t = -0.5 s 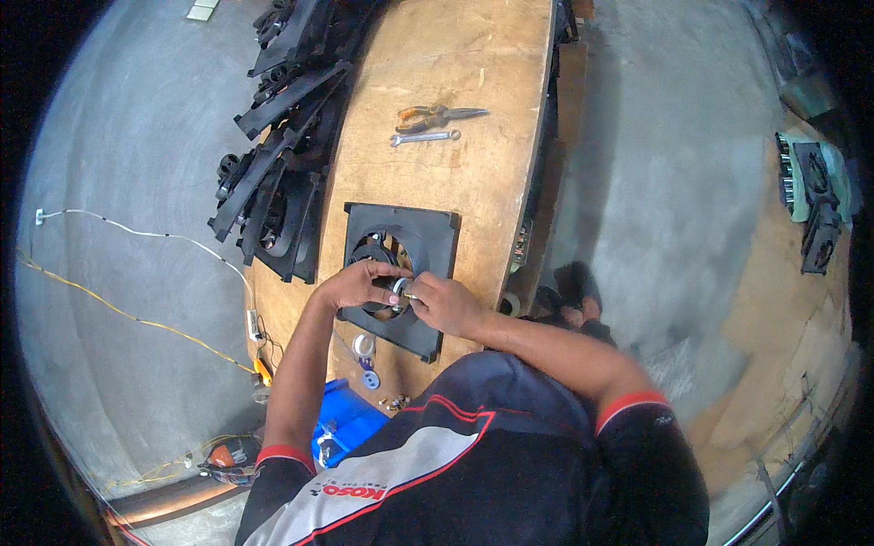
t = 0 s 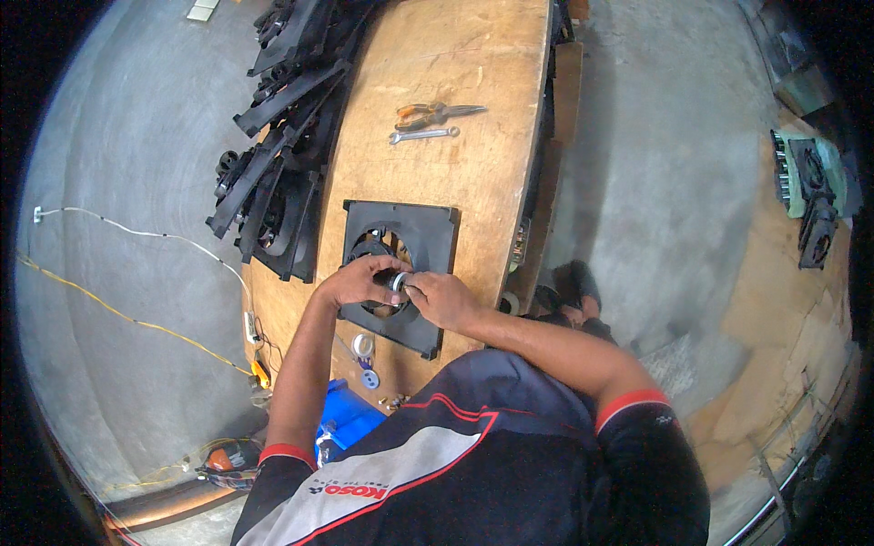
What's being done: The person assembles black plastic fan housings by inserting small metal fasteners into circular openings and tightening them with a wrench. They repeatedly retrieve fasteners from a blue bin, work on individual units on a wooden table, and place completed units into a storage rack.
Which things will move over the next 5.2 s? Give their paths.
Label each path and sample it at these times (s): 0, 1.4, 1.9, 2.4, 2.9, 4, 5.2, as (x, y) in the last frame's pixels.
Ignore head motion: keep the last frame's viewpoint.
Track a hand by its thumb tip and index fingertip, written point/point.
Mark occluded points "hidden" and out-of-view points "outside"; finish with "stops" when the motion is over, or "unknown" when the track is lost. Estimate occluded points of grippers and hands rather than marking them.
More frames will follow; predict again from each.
white thread seal tape strip: hidden (417, 289) (419, 288) (421, 289) (437, 275) (452, 261) (364, 286)
left hand: (397, 304)/(408, 272) (405, 303)/(412, 272) (405, 305)/(413, 271) (404, 305)/(412, 272) (409, 300)/(417, 270) (424, 292)/(430, 260) (365, 296)/(366, 285)
right hand: (408, 293)/(409, 285) (425, 286)/(434, 285) (422, 280)/(429, 290) (426, 284)/(436, 292) (444, 270)/(453, 269) (465, 221)/(465, 236) (363, 299)/(357, 289)

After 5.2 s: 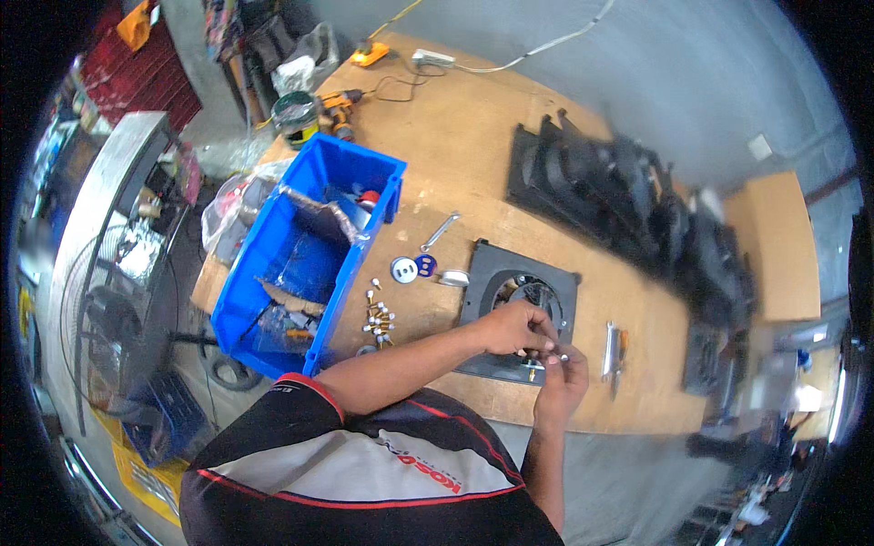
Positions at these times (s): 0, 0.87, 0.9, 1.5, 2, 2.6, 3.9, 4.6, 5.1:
white thread seal tape strip: (560, 356) (445, 288) (444, 286) (439, 320) (428, 323) (426, 311) hidden hidden hidden
small brass fitting: hidden hidden hidden hidden hidden hidden (410, 324) (524, 398) (512, 372)
left hand: (548, 350)/(551, 343) (432, 294)/(435, 279) (434, 297)/(435, 279) (425, 308)/(426, 309) (429, 319)/(429, 293) (431, 332)/(440, 287) (411, 306)/(408, 307) (521, 341)/(531, 315) (507, 367)/(535, 360)
right hand: (552, 355)/(558, 347) (437, 320)/(446, 274) (443, 316)/(448, 272) (433, 328)/(437, 307) (423, 331)/(428, 299) (439, 328)/(432, 315) (405, 328)/(410, 327) (511, 382)/(518, 384) (515, 371)/(507, 371)

